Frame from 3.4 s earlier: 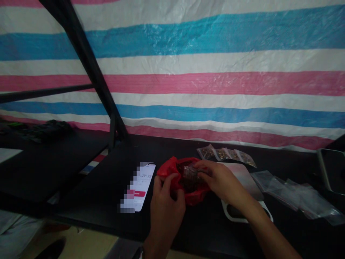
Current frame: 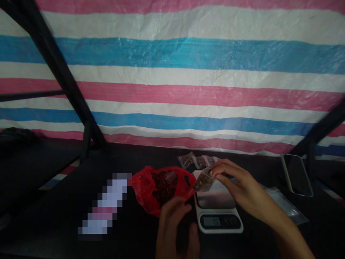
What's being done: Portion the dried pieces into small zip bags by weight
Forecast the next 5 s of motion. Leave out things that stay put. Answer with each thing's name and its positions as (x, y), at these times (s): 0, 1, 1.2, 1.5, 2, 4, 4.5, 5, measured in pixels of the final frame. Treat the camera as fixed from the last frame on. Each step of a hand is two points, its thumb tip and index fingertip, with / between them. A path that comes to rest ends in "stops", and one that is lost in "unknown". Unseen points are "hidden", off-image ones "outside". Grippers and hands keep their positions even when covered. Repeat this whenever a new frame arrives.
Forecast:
small zip bag of dried pieces: (204, 181) (175, 197) (173, 200) (172, 196) (198, 185) (213, 195) (189, 205) (185, 208)
left hand: (185, 223)/(189, 209) (174, 192)/(174, 188) (171, 192)/(172, 188) (164, 194)/(166, 186) (170, 203)/(169, 183) (189, 223)/(186, 210) (183, 194)/(186, 199) (180, 200)/(184, 205)
right hand: (215, 174)/(212, 181) (171, 185)/(165, 188) (168, 184)/(161, 189) (172, 179)/(171, 177) (208, 171)/(207, 172) (216, 178)/(215, 182) (194, 192)/(197, 188) (189, 194)/(192, 191)

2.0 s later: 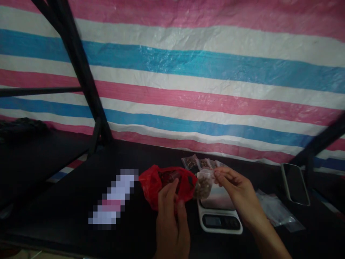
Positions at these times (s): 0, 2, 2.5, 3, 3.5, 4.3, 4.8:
small zip bag of dried pieces: (204, 185) (216, 195) (195, 202) (191, 205) (187, 202) stops
left hand: (177, 199)/(176, 181) (194, 219)/(192, 207) (190, 192)/(191, 197) (186, 197)/(190, 202) (182, 193)/(185, 195) stops
right hand: (214, 172)/(211, 173) (220, 180)/(219, 183) (200, 190)/(203, 187) (196, 191)/(198, 190) (187, 191)/(190, 178) stops

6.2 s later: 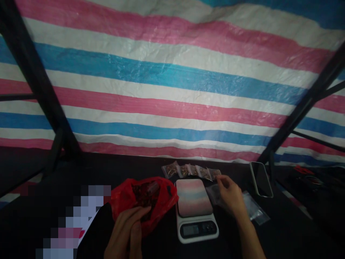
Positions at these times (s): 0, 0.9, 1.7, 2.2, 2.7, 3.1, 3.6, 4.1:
small clear zip bag: (214, 194) (218, 193) (155, 240) (121, 252) (126, 246) (130, 241) (128, 243) (116, 229)
small clear plastic scoop cup: (153, 187) (153, 187) (153, 187) (153, 189) (153, 199) (155, 200) (158, 201) (150, 201)
left hand: (136, 222)/(147, 210) (145, 231)/(157, 224) (152, 232)/(160, 213) (150, 239)/(145, 227) unknown
right hand: (216, 179)/(213, 179) (215, 189)/(214, 186) (166, 227)/(158, 208) (152, 191)/(150, 192) (155, 204)/(152, 202) (148, 213)/(145, 210) (157, 204)/(154, 200) (150, 205)/(147, 201)

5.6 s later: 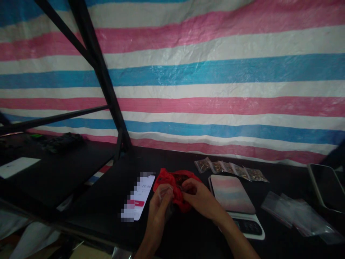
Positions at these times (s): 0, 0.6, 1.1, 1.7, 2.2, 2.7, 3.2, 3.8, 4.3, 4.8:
small clear zip bag: (168, 201) (171, 198) (172, 198) (161, 196) (156, 200) (156, 194) (155, 195) (152, 194) (149, 193) (172, 246)
small clear plastic scoop cup: (186, 189) (178, 190) (174, 190) (185, 192) (194, 194) (180, 183) (184, 187) (183, 189) (180, 194) hidden
red plastic bag of dried pieces: (177, 187) (176, 185) (176, 185) (176, 185) (178, 196) (181, 194) (184, 199) (181, 200) (180, 203) (184, 200)
left hand: (171, 188)/(171, 188) (180, 194)/(175, 186) (179, 196)/(174, 184) (172, 191)/(160, 189) (167, 196)/(157, 193) (166, 196)/(160, 189) (167, 200)/(160, 190) (164, 201)/(158, 190) (163, 197)/(155, 188) (187, 224)/(170, 218)
right hand: (182, 194)/(181, 188) (183, 192)/(180, 185) (180, 195)/(172, 185) (184, 206)/(177, 202) (199, 198)/(193, 195) (185, 183)/(182, 179) (185, 189)/(182, 186) (185, 191)/(183, 188) (182, 192)/(179, 190) (188, 187)/(185, 184)

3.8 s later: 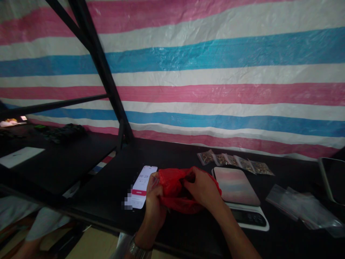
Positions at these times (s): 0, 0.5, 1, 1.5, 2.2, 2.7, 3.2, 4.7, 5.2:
small clear zip bag: (155, 183) (152, 183) (176, 234) (193, 216) (173, 192) (180, 190) (177, 192) (169, 200) (170, 199)
small clear plastic scoop cup: (186, 180) (183, 184) hidden hidden (187, 180) (184, 178) (189, 171) (193, 188) (186, 185)
red plastic bag of dried pieces: (184, 190) (184, 193) (187, 190) (180, 186) (176, 183) stops
left hand: (167, 191)/(161, 180) (165, 187)/(158, 178) (191, 214)/(173, 208) (207, 210)/(201, 211) (181, 191)/(172, 184) (188, 189)/(179, 172) (183, 187)/(170, 169) (176, 193)/(168, 186) (177, 192)/(166, 182)
right hand: (188, 181)/(186, 179) (185, 183)/(182, 180) (191, 178)/(188, 175) (187, 186)/(183, 183) (191, 180)/(187, 177) (189, 184)/(181, 180) (194, 179)/(185, 171) (190, 194)/(188, 189) (190, 186)/(188, 183)

